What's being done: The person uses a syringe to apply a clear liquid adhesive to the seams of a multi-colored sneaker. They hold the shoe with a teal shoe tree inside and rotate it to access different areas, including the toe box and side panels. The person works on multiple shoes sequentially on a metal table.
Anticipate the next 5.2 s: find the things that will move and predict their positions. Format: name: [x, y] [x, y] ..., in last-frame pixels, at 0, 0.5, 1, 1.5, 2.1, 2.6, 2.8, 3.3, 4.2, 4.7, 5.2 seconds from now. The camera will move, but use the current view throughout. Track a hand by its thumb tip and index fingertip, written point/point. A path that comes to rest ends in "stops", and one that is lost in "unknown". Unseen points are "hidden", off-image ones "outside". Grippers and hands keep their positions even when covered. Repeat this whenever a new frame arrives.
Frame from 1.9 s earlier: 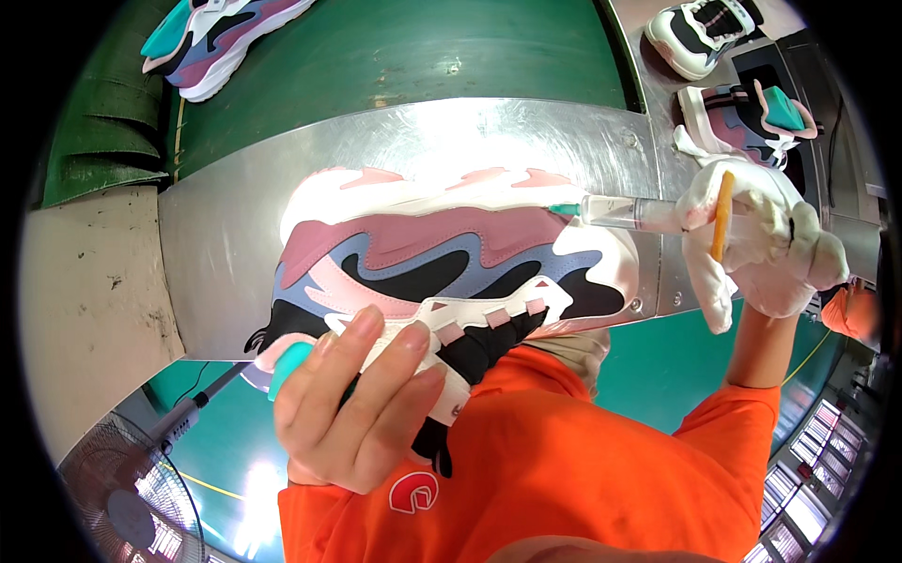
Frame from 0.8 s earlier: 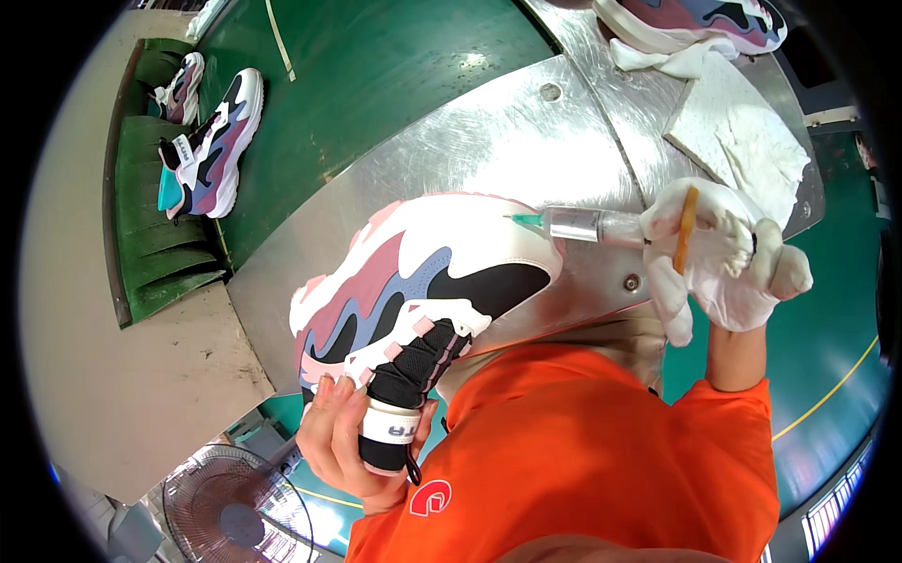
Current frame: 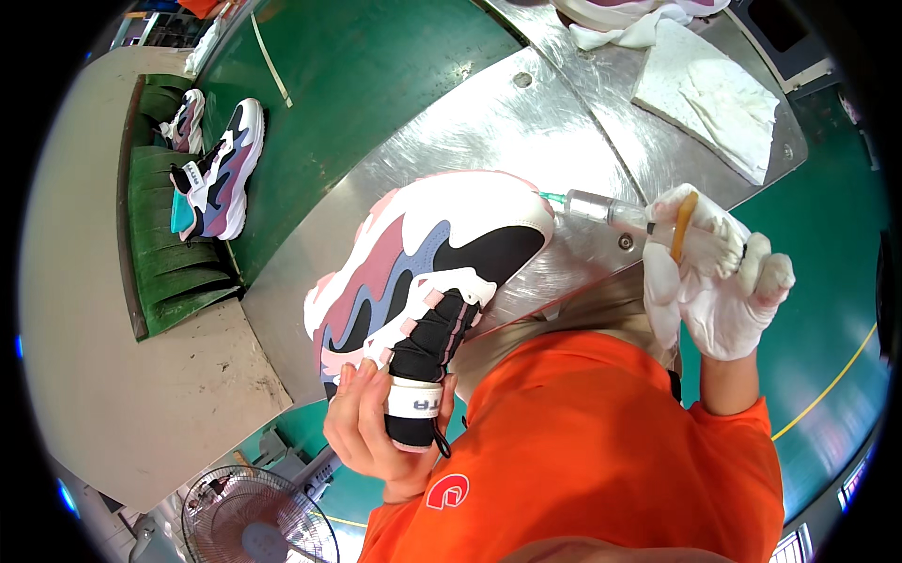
multi-colored sneaker with teal shoe tree: [420, 289] [408, 283] [403, 230] [370, 216] [379, 212] [380, 238] [371, 257] [314, 385] [347, 268] [351, 242] [413, 252]
clear syringe with green tip: [630, 218] [604, 243] [566, 218] [553, 197] [602, 172] [681, 152] [681, 119] [544, 5] [469, 12] [463, 68] [506, 158]
left hand: [446, 373]/[379, 370] [433, 360]/[367, 350] [366, 294]/[308, 260] [302, 227]/[283, 202] [330, 262]/[299, 215] [478, 184]/[474, 157] [470, 212]/[464, 162] [319, 398]/[248, 246] [253, 187]/[270, 43] [216, 200]/[225, 114] [254, 217]/[274, 165]
right hand: [779, 313]/[659, 200] [668, 411]/[608, 248] [597, 388]/[575, 259] [576, 380]/[583, 314] [604, 362]/[621, 288] [618, 261]/[670, 166] [605, 227]/[666, 114] [435, 135]/outside unknown

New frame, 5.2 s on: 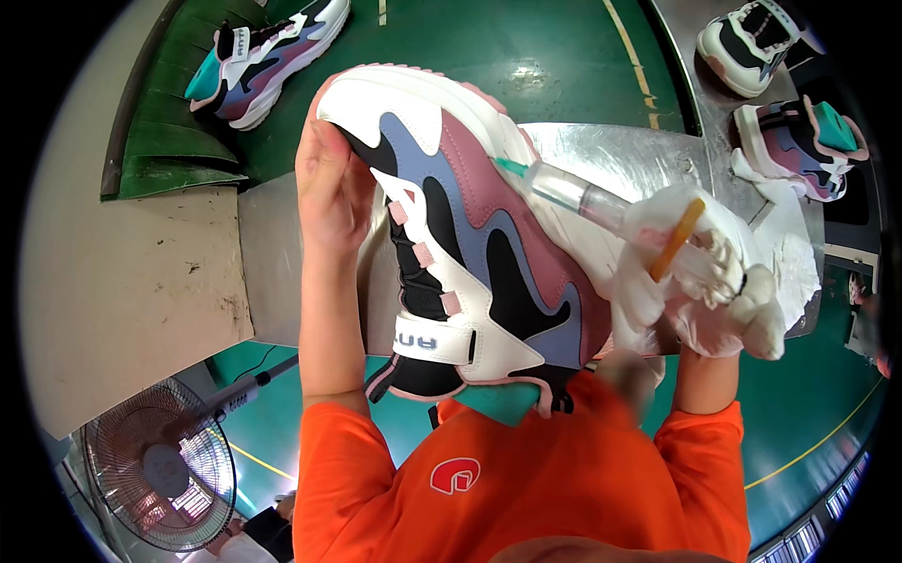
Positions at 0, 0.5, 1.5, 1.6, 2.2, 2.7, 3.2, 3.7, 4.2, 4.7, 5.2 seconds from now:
multi-colored sneaker with teal shoe tree: [465, 239] [471, 250] [442, 250] [435, 248] [394, 229] [387, 223] [395, 246] [415, 235] [446, 245] [482, 256] [545, 277]
clear syringe with green tip: [599, 205] [649, 291] [666, 302] [664, 300] [647, 290] [635, 295] [628, 290] [654, 284] [663, 295] [653, 316] [711, 304]
left hand: [322, 123]/[359, 76] [306, 133]/[342, 97] [345, 106]/[368, 105] [329, 113]/[353, 109] [287, 155]/[313, 148] [283, 181]/[309, 176] [317, 309]/[341, 301] [338, 316]/[364, 298] [406, 373]/[425, 347] [463, 397]/[465, 364] [537, 342]/[513, 266]
right hand: [756, 251]/[648, 205] [785, 383]/[684, 308] [743, 433]/[694, 357] [735, 433]/[693, 357] [694, 424]/[687, 363] [674, 428]/[675, 385] [657, 437]/[661, 403] [666, 407]/[674, 355] [673, 381]/[645, 303] [630, 423]/[637, 321] [649, 389]/[701, 304]

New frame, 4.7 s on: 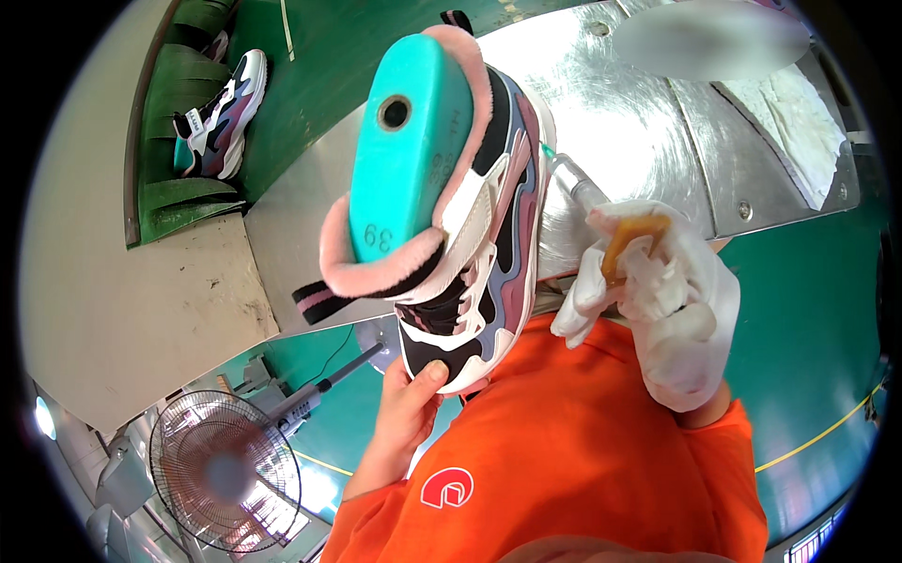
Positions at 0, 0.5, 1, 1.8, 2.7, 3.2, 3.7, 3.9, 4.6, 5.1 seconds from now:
multi-colored sneaker with teal shoe tree: [451, 218] [470, 200] [344, 22] [432, 80] [436, 61] [376, 4] [243, 77] stops
multi-colored sneaker with teal shoe tree: hidden hidden hidden hidden hidden hidden hidden hidden [378, 55] [406, 245]
clear syringe with green tip: [595, 204] [686, 166] [770, 162] [733, 13] [770, 87] [783, 151] [755, 138] [748, 126] [758, 101] [563, 102]
left hand: [439, 365]/[454, 334] [478, 282]/[421, 205] outside [341, 65]/[340, 54] [375, 35]/[358, 29] outside unknown
right hand: [604, 369]/[584, 221] [638, 316]/[677, 174] [689, 190]/[765, 152] [615, 136]/outside [672, 130]/[751, 70] [704, 164]/[772, 134] [680, 160]/[741, 122] [686, 152]/[725, 109] [699, 151]/[742, 79] [829, 161]/[652, 85]

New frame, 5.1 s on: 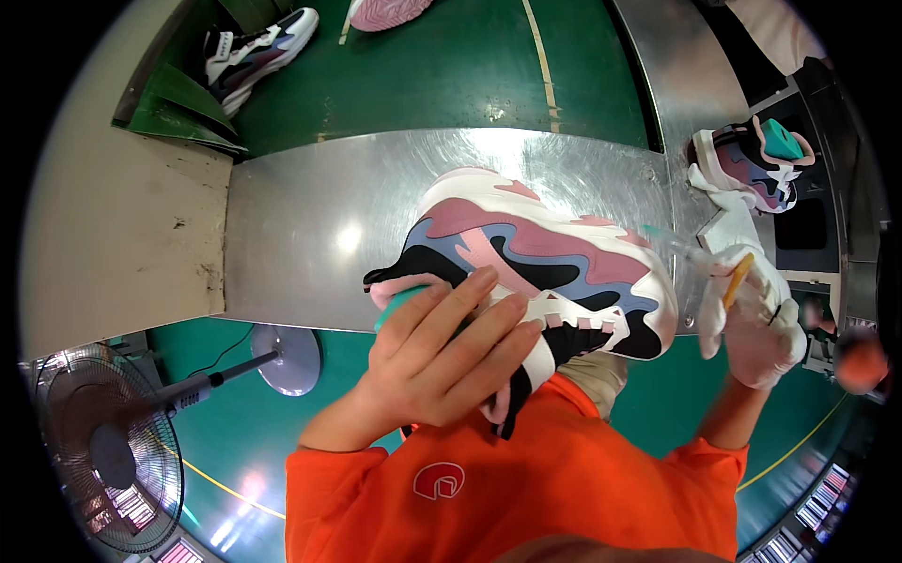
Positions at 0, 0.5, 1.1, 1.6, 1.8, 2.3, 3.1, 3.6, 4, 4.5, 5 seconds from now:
multi-colored sneaker with teal shoe tree: [524, 281] [495, 270] [504, 279] [514, 282] [513, 284] [515, 282] [523, 278] [526, 291] [519, 289] [495, 287] [507, 276]
clear syringe with green tip: [700, 259] [570, 224] [606, 240] [642, 255] [655, 261] [673, 271] [694, 273] [694, 279] [695, 300] [652, 304] [695, 312]
left hand: [503, 341]/[523, 327] [515, 381]/[517, 334] [497, 355]/[509, 339] [491, 345]/[502, 334] [497, 354]/[509, 335] [510, 359]/[510, 329] [489, 319]/[501, 309] [483, 312]/[495, 302] [474, 317]/[478, 299] [473, 344]/[462, 328] [512, 351]/[480, 322]
right hand: [785, 323]/[736, 274] [738, 284]/[603, 240] [770, 297]/[657, 251] [787, 307]/[689, 265] [797, 317]/[700, 272] [811, 323]/[719, 284] [805, 336]/[724, 286] [800, 354]/[722, 291] [781, 366]/[731, 319] [724, 365]/[701, 346] [745, 368]/[709, 344]

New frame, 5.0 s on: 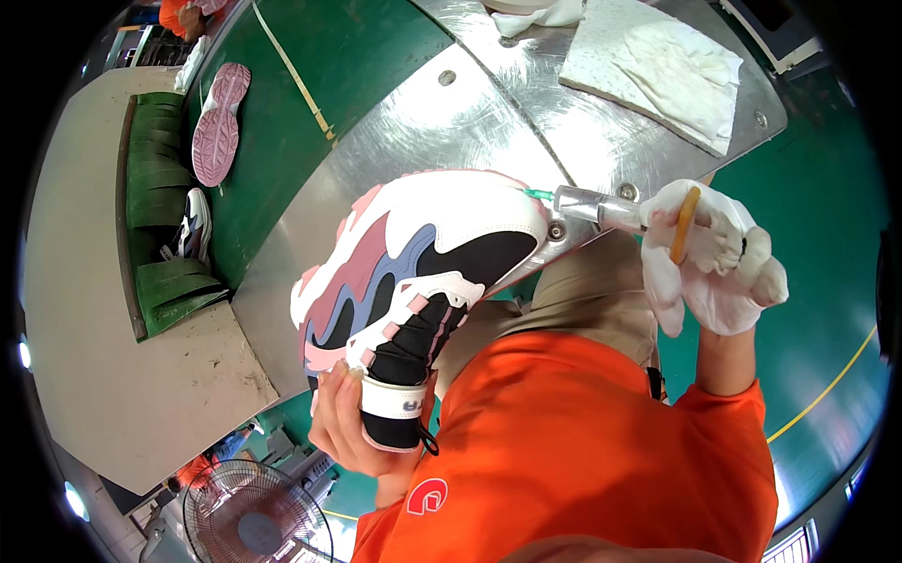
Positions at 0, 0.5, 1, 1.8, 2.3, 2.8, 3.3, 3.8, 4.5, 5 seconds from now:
multi-colored sneaker with teal shoe tree: [409, 289] [397, 285] [393, 286] [386, 215] [359, 203] [382, 222] [416, 269] stops
clear syringe with green tip: [620, 213] [620, 212] [603, 255] [560, 209] [546, 195] [625, 169] [583, 136] [566, 144] [549, 126] [630, 70]
left hand: [428, 363]/[348, 368] [425, 357]/[355, 362] [415, 355]/[346, 349] [332, 278]/[287, 228] [286, 214]/[272, 201] [337, 278]/[286, 225] [389, 352]/[307, 319] [384, 344]/[310, 314] [389, 341]/[311, 309] [395, 344]/[321, 324]
right hand: [758, 263]/[681, 243] [780, 297]/[687, 278] [650, 429]/[611, 254] [559, 373]/[562, 264] [551, 380]/[543, 245] [624, 341]/[619, 219] [561, 283]/[564, 186] [565, 265]/[558, 214] [565, 245]/[545, 176] [558, 169]/[602, 76]

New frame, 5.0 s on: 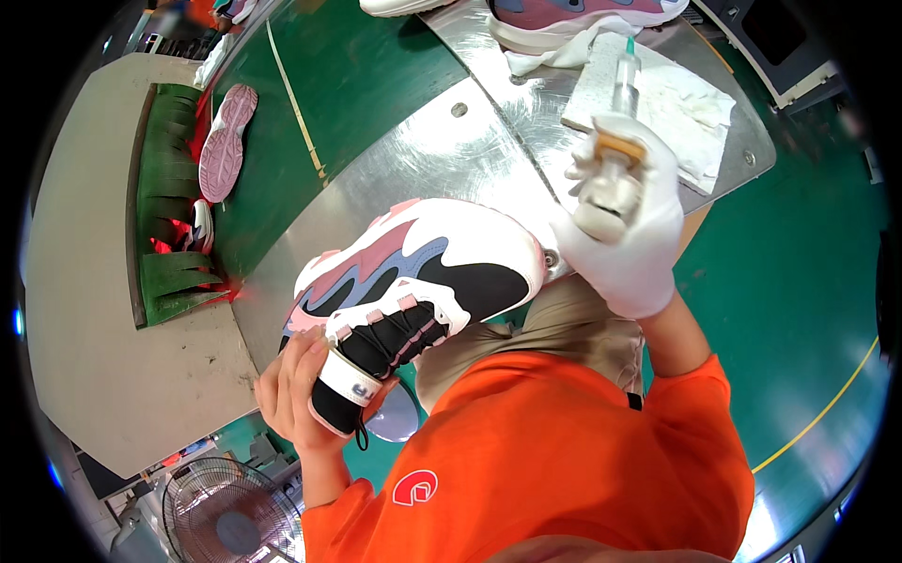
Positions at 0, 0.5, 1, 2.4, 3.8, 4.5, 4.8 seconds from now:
multi-colored sneaker with teal shoe tree: [409, 298] [377, 255] [362, 250] [247, 320] [300, 261] [366, 278] [375, 285]
clear syringe with green tip: [622, 115] [649, 116] [632, 127] [561, 153] [363, 138] [430, 211] [444, 239]
left hand: [384, 366]/[316, 342] [341, 321]/[280, 280] [447, 213]/[463, 183] [183, 276]/[182, 192] [188, 235]/[207, 183] [227, 236]/[243, 194] [226, 238]/[240, 202]
right hand: [547, 210]/[594, 122] [559, 197]/[616, 125] [565, 199]/[622, 126] [541, 205]/[554, 149] [458, 70]/[437, 79] [628, 195]/[449, 168] [678, 312]/[463, 220]

